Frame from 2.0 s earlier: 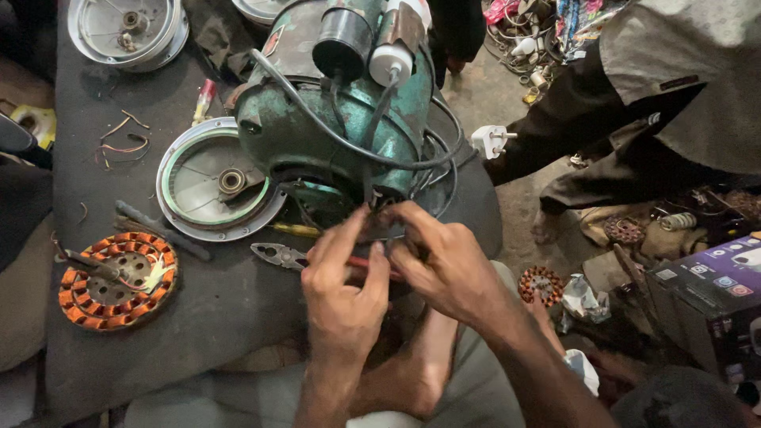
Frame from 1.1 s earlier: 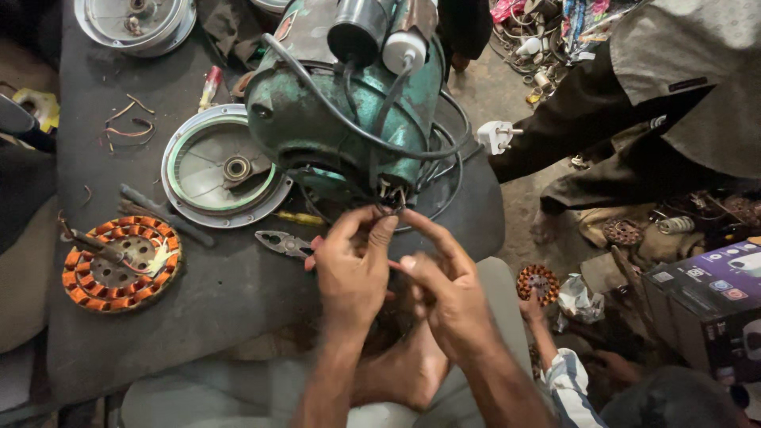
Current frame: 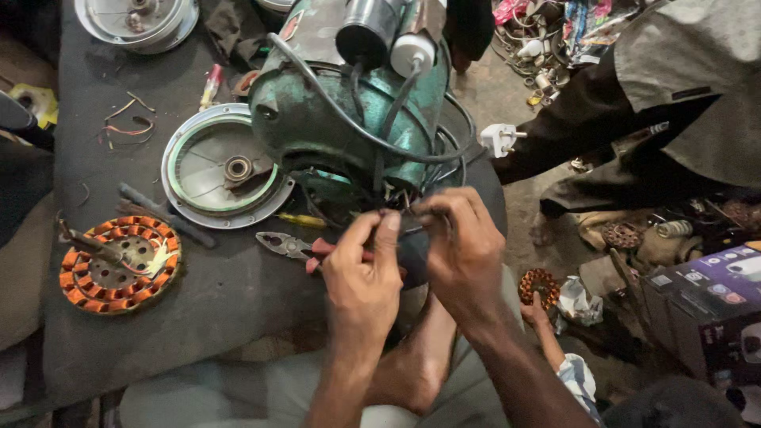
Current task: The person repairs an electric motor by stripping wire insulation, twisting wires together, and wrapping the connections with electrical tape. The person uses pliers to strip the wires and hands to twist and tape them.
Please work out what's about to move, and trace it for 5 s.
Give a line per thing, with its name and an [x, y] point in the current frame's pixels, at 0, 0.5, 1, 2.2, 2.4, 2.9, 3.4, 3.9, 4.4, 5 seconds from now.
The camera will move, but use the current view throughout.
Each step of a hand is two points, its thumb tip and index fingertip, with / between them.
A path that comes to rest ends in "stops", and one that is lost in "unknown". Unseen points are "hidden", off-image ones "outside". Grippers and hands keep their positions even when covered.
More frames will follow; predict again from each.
left hand: [396, 220]/[402, 222] [395, 231]/[384, 203] [388, 216]/[379, 210] [387, 224]/[386, 220] [389, 219]/[405, 225] [369, 218]/[386, 210] [382, 207]/[384, 222] [389, 205]/[388, 225] [389, 208]/[386, 223] [398, 210]/[393, 229]
right hand: [429, 211]/[426, 204] [537, 210]/[545, 196] [594, 258]/[594, 252] [497, 267]/[502, 246] [490, 272]/[491, 252] [459, 260]/[453, 240] [415, 230]/[393, 239] [408, 230]/[400, 235] [416, 234]/[402, 236] [404, 234]/[398, 235]

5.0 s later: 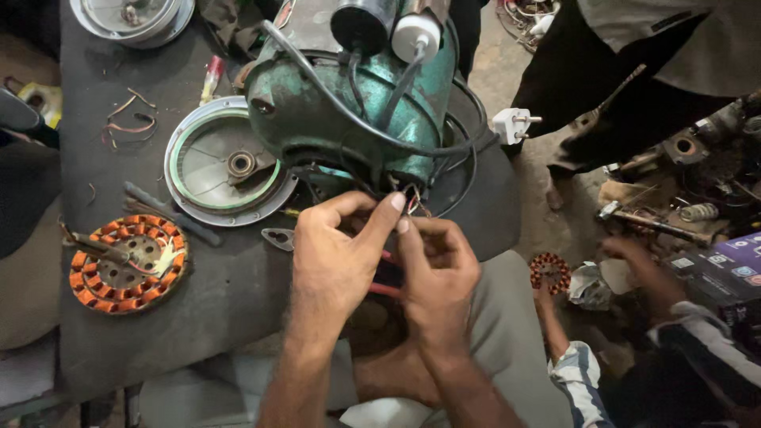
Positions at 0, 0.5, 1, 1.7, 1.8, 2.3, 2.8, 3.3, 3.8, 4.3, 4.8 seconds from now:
bunch of thin motor lead wires: [408, 201] [409, 197] [402, 196] [402, 193] [400, 195] [394, 193] [396, 193] [401, 198] [404, 199] stops
left hand: [397, 198]/[394, 219] [397, 201]/[392, 226] [392, 213]/[376, 216] [392, 220]/[388, 205] [396, 224]/[396, 209] [381, 210]/[377, 211] [384, 202]/[382, 206] [383, 200]/[383, 208] [387, 202]/[384, 207] [388, 208]/[392, 216] [391, 209]/[391, 210]
right hand: [407, 223]/[400, 223] [418, 214]/[399, 210] [423, 209]/[410, 213] [425, 206]/[415, 215] [417, 202]/[411, 214] [411, 201]/[411, 215] [418, 210]/[403, 207] [405, 216]/[382, 213] [424, 222]/[419, 219] [412, 219]/[379, 224] [424, 220]/[410, 224]

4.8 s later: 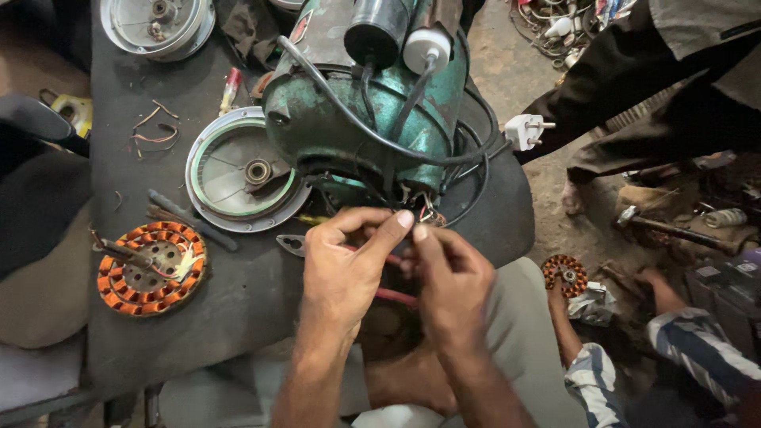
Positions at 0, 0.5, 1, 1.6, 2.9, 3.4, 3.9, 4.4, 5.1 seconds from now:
bunch of thin motor lead wires: [421, 212] [422, 210] [417, 212] [409, 212] [410, 206] [409, 204] [410, 203] [411, 207] [402, 214]
left hand: [405, 219]/[404, 219] [401, 216]/[403, 216] [400, 219]/[394, 219] [407, 232]/[409, 226] [408, 211]/[409, 220] [400, 214]/[416, 220] [401, 215]/[415, 218] [406, 224]/[413, 224] [393, 221]/[399, 235]
right hand: [438, 229]/[425, 232] [429, 221]/[419, 228] [427, 251]/[432, 241] [415, 237]/[414, 220] [427, 219]/[432, 208] [422, 232]/[423, 215] [421, 229]/[419, 213] [427, 235]/[430, 216] [416, 242]/[412, 227]

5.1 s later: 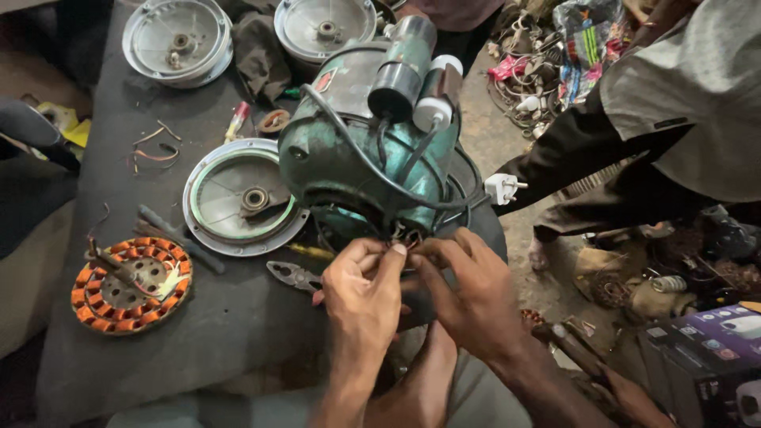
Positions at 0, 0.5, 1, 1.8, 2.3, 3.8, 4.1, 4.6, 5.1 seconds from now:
bunch of thin motor lead wires: [409, 239] [407, 234] [407, 237] [416, 236] [429, 232] [431, 234] [436, 239] [436, 240] [433, 233]
left hand: [400, 244]/[402, 257] [397, 239]/[403, 246] [402, 254]/[402, 253] [391, 280]/[352, 260] [455, 257]/[438, 230] [428, 253]/[409, 239] [421, 243]/[418, 229] [436, 241]/[431, 232] [431, 248]/[424, 225]
right hand: [419, 264]/[419, 250] [417, 262]/[418, 248] [417, 248]/[420, 239] [427, 248]/[438, 241] [456, 244]/[461, 237] [455, 249]/[463, 238] [455, 259]/[460, 250] [451, 258]/[455, 248] [453, 250]/[457, 243]

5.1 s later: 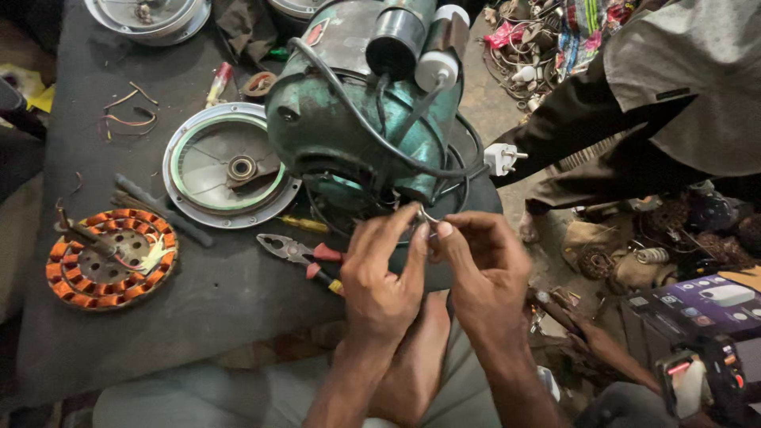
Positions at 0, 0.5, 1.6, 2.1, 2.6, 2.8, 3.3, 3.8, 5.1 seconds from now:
left hand: [420, 231]/[413, 206] [424, 241]/[416, 216] [416, 241]/[413, 218] [422, 242]/[435, 216] [427, 234]/[423, 226] stops
right hand: [444, 232]/[448, 224] [444, 239]/[443, 230] [443, 242]/[439, 224] [446, 240]/[460, 206] [436, 240]/[435, 231] [442, 245]/[448, 228] [447, 233]/[455, 206] [443, 238]/[437, 212] [446, 238]/[446, 219]

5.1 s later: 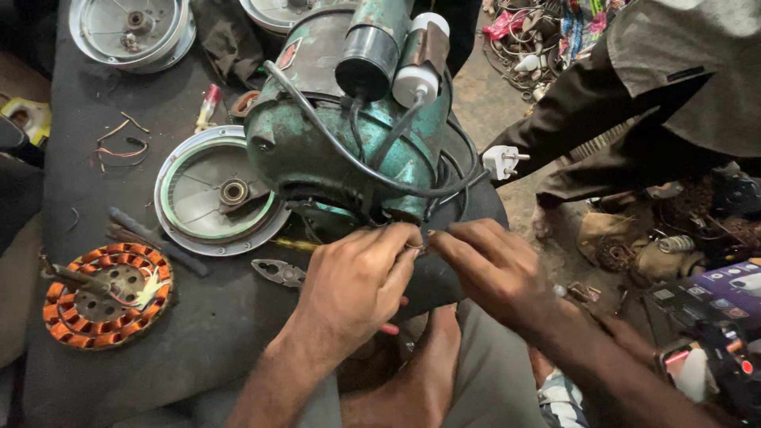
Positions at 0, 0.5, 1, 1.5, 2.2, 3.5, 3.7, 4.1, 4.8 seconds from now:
left hand: [413, 255]/[412, 244] [411, 259]/[417, 238] [407, 261]/[417, 239] [403, 260]/[415, 238] [409, 258]/[416, 241] [398, 260]/[407, 236] stops
right hand: [443, 253]/[439, 236] [448, 263]/[442, 244] [455, 246]/[435, 250] [432, 250]/[418, 262] [452, 250]/[432, 249] [430, 268]/[441, 253] [436, 251]/[426, 262] [429, 273]/[435, 259] [425, 265]/[431, 256]

